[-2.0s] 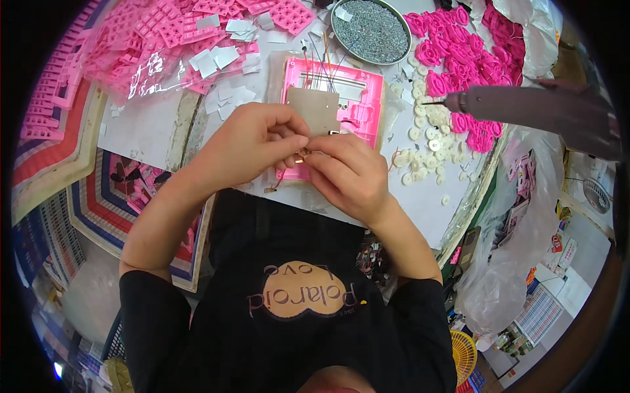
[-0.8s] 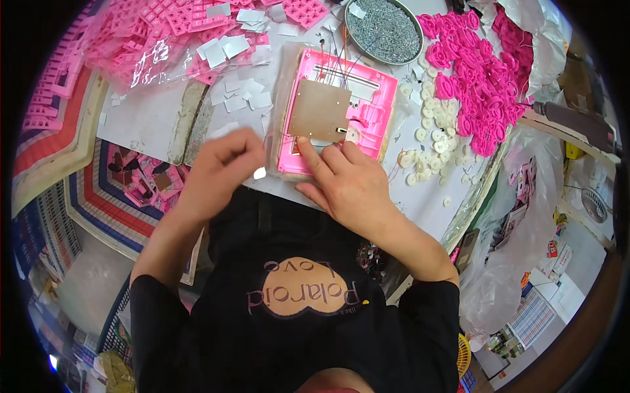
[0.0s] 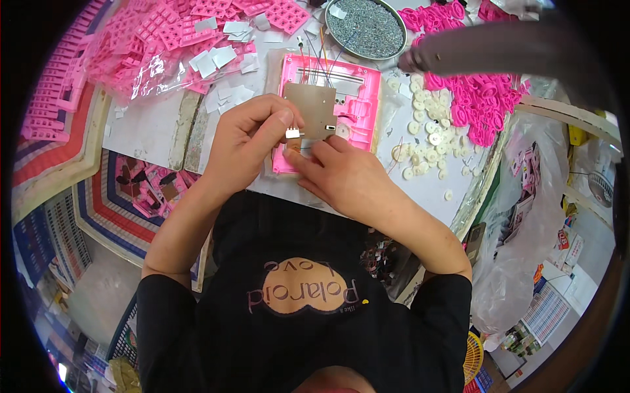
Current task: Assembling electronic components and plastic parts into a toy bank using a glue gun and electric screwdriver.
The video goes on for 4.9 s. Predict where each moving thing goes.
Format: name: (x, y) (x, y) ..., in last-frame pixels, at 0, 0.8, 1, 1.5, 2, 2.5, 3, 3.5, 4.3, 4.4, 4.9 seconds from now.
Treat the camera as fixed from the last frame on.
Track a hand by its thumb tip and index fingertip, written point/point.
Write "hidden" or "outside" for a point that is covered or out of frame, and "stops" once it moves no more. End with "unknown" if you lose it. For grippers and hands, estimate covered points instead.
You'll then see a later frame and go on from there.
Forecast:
brown circuit board with wires: (310, 109) (310, 109) (310, 109) (310, 109) (310, 109) (310, 109) (310, 109) (309, 112) (294, 123) (308, 118) (315, 115)
left hand: (287, 119)/(295, 126) (328, 152)/(336, 146) (333, 162)/(340, 158) (325, 176)/(339, 162) (322, 178)/(333, 166) (324, 177)/(331, 169) (314, 183)/(346, 176) (317, 190)/(347, 174) (324, 66)/(316, 59) (328, 70)/(325, 63) (329, 73)/(329, 63)
right hand: (306, 179)/(294, 153) (328, 192)/(327, 180) (319, 200)/(322, 191) (344, 179)/(358, 176) (346, 176)/(359, 174) (345, 179)/(355, 174) (347, 181)/(352, 171) (336, 77)/(347, 75) (317, 126)/(304, 107) (339, 115)/(328, 95) (349, 97)/(355, 91)

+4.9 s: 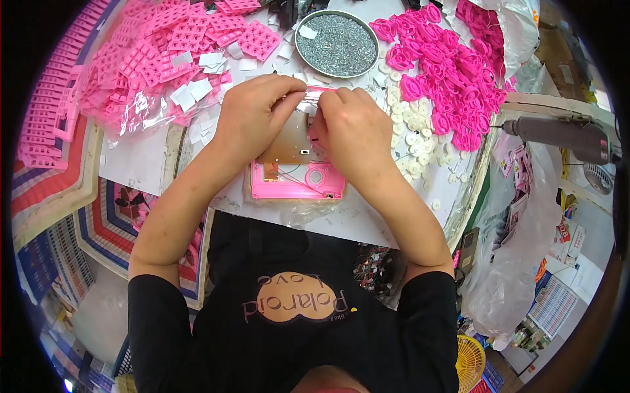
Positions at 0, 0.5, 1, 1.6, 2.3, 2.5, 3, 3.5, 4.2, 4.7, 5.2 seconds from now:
grey electric screwdriver: (561, 136) (561, 136) (561, 136) (561, 136) (561, 136) (561, 136) (561, 136) (561, 136) (561, 136) (512, 97) (442, 62)
left hand: (301, 97)/(301, 87) (300, 104)/(299, 97) (303, 122)/(307, 114) (298, 121)/(302, 112) (300, 105)/(298, 100) (297, 104)/(294, 100) (301, 105)/(312, 101) (307, 100)/(316, 94) (268, 64)/(259, 60) (281, 125)/(286, 115) (279, 140)/(287, 123)
right hand: (324, 119)/(329, 112) (328, 135)/(331, 133) (318, 156)/(321, 151) (318, 153)/(325, 151) (325, 131)/(327, 126) (321, 131)/(323, 126) (324, 123)/(321, 112) (329, 138)/(316, 121) (328, 135)/(318, 117) (456, 5)/outside (326, 70)/(340, 50)

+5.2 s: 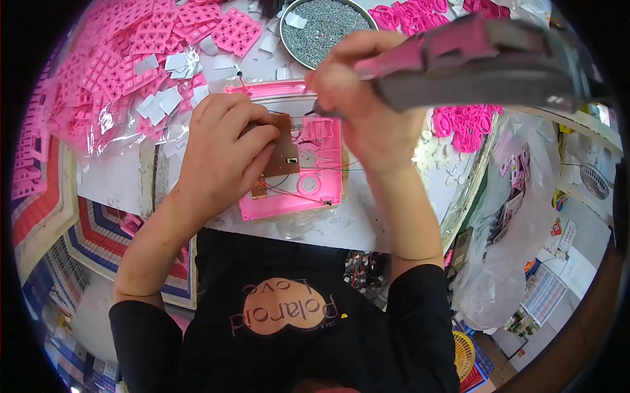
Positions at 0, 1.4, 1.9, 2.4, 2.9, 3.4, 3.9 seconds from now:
grey electric screwdriver: (463, 71) (421, 89) (554, 137) (586, 130) stops
small black sensor on wires: (239, 74) (239, 74) (264, 75) (277, 131) (277, 137) (274, 134) (267, 132)
left hand: (263, 150)/(271, 132) (266, 145)/(271, 129) (258, 85)/(252, 80) (269, 134)/(270, 126) (266, 139)/(270, 130) (263, 139)/(264, 132) (259, 135)/(258, 130)
right hand: (318, 75)/(337, 48) (275, 117)/(288, 88) (479, 104)/(524, 80) (286, 140)/(287, 123) (301, 155)/(288, 107) outside (473, 130)/(466, 118)

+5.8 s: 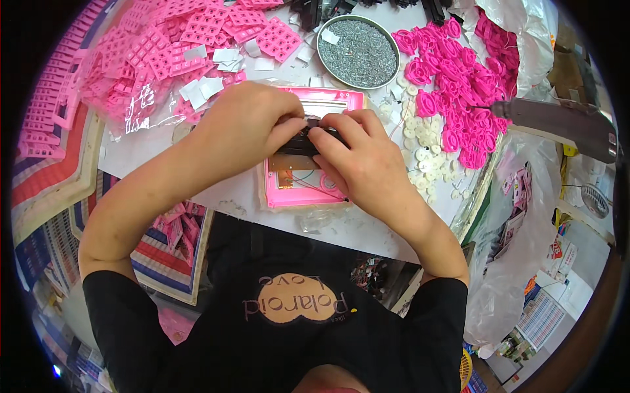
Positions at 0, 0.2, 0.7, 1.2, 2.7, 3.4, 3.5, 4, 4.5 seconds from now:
grey electric screwdriver: (559, 122) (559, 122) (559, 122) (559, 122) (504, 255) (478, 180) (475, 178) (452, 164) (478, 166)
black plastic feeder mechanism: (301, 140) (302, 143) (297, 144) (300, 145) (324, 139) (319, 141) (318, 141) (314, 145) (322, 141)
left hand: (294, 129)/(294, 119) (300, 127)/(296, 120) (296, 128)/(291, 126) (300, 127)/(295, 121) (316, 171)/(323, 163) (296, 164)/(299, 131) (297, 165)/(300, 131) (297, 167)/(304, 132) (293, 165)/(309, 133)
right hand: (324, 159)/(315, 133) (330, 162)/(319, 135) (323, 170)/(324, 140) (342, 166)/(331, 131) (458, 281)/(474, 218) (412, 175)/(438, 129) (393, 163)/(421, 121) (362, 155)/(385, 110) (407, 153)/(433, 107)

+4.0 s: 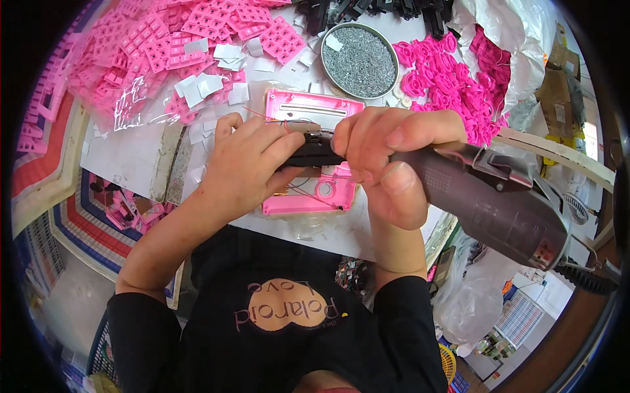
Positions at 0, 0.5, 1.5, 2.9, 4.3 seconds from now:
grey electric screwdriver: (463, 189) (480, 188) (514, 125) (537, 170) (524, 144)
black plastic feeder mechanism: (310, 151) (319, 148) (316, 149) (307, 151) (327, 149)
left hand: (292, 173)/(303, 138) (288, 172)/(308, 140) (290, 131)/(295, 106) (300, 133)/(298, 125) (302, 144)/(302, 122)
right hand: (386, 176)/(406, 133) (425, 176)/(450, 135) (472, 105)/(510, 71) (332, 170)/(324, 143) (519, 145)/(506, 79)

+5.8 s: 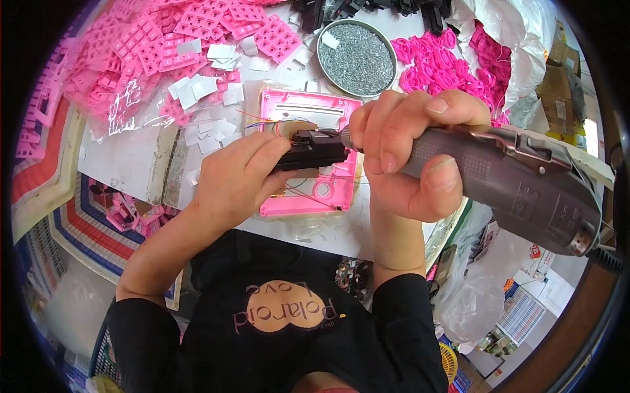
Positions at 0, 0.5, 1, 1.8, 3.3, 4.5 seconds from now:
grey electric screwdriver: (477, 172) (456, 180) (436, 192) (573, 124) (508, 78) (485, 219)
black plastic feeder mechanism: (308, 151) (302, 155) (285, 159) (315, 122) (322, 112) (322, 112)
left hand: (281, 174)/(285, 141) (280, 178)/(289, 139) (284, 174)/(289, 138) (280, 160)/(267, 108) (359, 60)/(352, 60) (328, 180)/(330, 171)
right hand: (440, 175)/(438, 85) (379, 180)/(375, 97) (286, 175)/(314, 131) (336, 103)/(331, 107) (457, 90)/(435, 20) (473, 257)/(475, 197)

